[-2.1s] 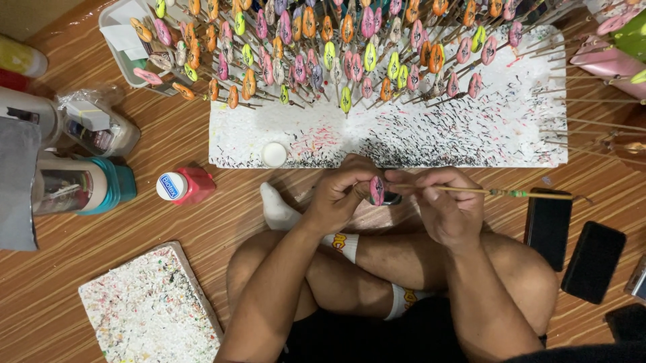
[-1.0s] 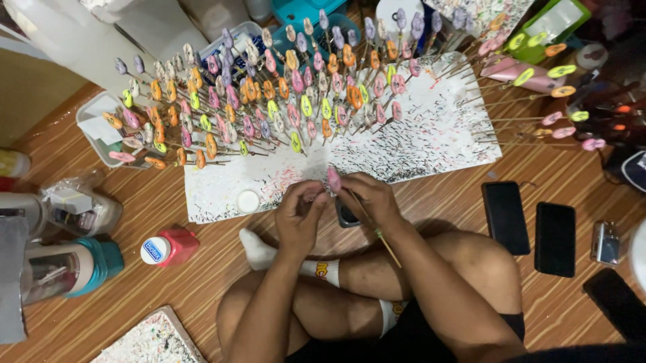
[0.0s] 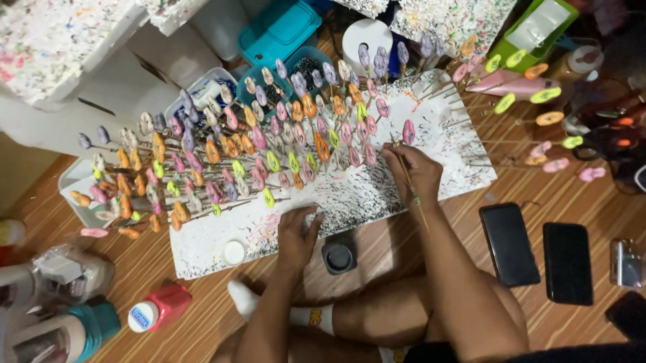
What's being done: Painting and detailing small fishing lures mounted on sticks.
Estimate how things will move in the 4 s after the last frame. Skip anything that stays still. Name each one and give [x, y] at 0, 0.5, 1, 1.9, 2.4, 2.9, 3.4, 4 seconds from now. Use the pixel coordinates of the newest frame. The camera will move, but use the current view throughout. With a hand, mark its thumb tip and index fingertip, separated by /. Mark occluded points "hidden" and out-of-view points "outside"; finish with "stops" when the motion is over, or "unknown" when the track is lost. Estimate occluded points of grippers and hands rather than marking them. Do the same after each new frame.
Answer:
thin wooden paintbrush: [412, 190] [401, 190] [395, 192] [391, 186] [371, 221] [261, 323] outside outside
pink lure on a stick: [409, 132] [393, 140] [388, 140] [384, 132] [371, 120] stops
left hand: [321, 217]/[316, 210] [325, 216]/[320, 208] [326, 219]/[320, 210] [325, 222]/[320, 213] [278, 261]/[270, 239] outside outside outside
right hand: [384, 152]/[387, 151] [376, 156]/[377, 157] [377, 157]/[378, 156] [377, 162]/[377, 157] [346, 193]/[344, 187] [220, 319]/[213, 312] outside outside

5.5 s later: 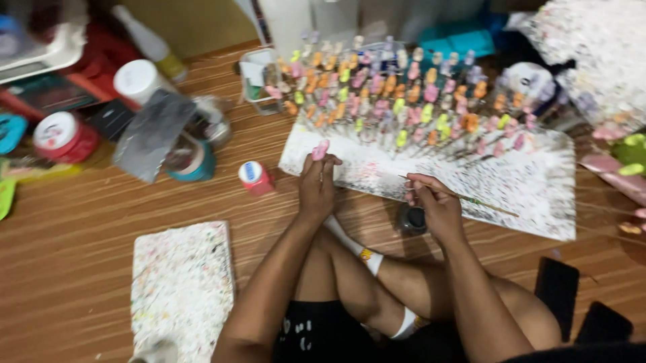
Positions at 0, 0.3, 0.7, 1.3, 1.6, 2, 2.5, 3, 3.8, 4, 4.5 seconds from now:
thin wooden paintbrush: [459, 196] [502, 197] [481, 192] [493, 193] [476, 203] [459, 204] [459, 205] [484, 200] [505, 205] stops
pink lure on a stick: [320, 150] [396, 130] [418, 115] [418, 117] [418, 126] [421, 132] [423, 132] [425, 136] [440, 141] [441, 138] [445, 140]
left hand: [331, 160]/[342, 161] [391, 156]/[402, 159] [401, 156]/[411, 158] [402, 157]/[413, 154] [405, 159]/[414, 148] [406, 159]/[418, 155] [413, 162]/[421, 159] [413, 167]/[420, 164] [426, 179]/[430, 182] stops
right hand: [417, 185]/[411, 177] [461, 181]/[454, 176] [447, 183]/[444, 184] [458, 183]/[457, 183] [439, 202]/[437, 201] [435, 206]/[430, 204] [434, 208]/[430, 203] [447, 201]/[444, 198] [458, 185]/[454, 183] [454, 183]/[450, 185] [452, 184]/[449, 185]

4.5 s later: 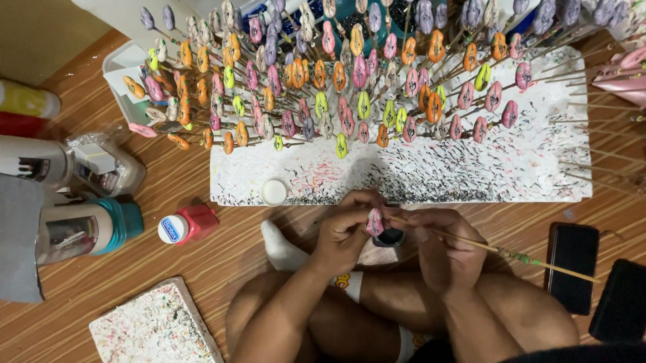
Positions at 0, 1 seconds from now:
thin wooden paintbrush: [495, 249] [531, 259]
left hand: [378, 223]/[388, 222] [366, 216]/[382, 213]
right hand: [413, 224]/[410, 221] [465, 230]/[433, 221]

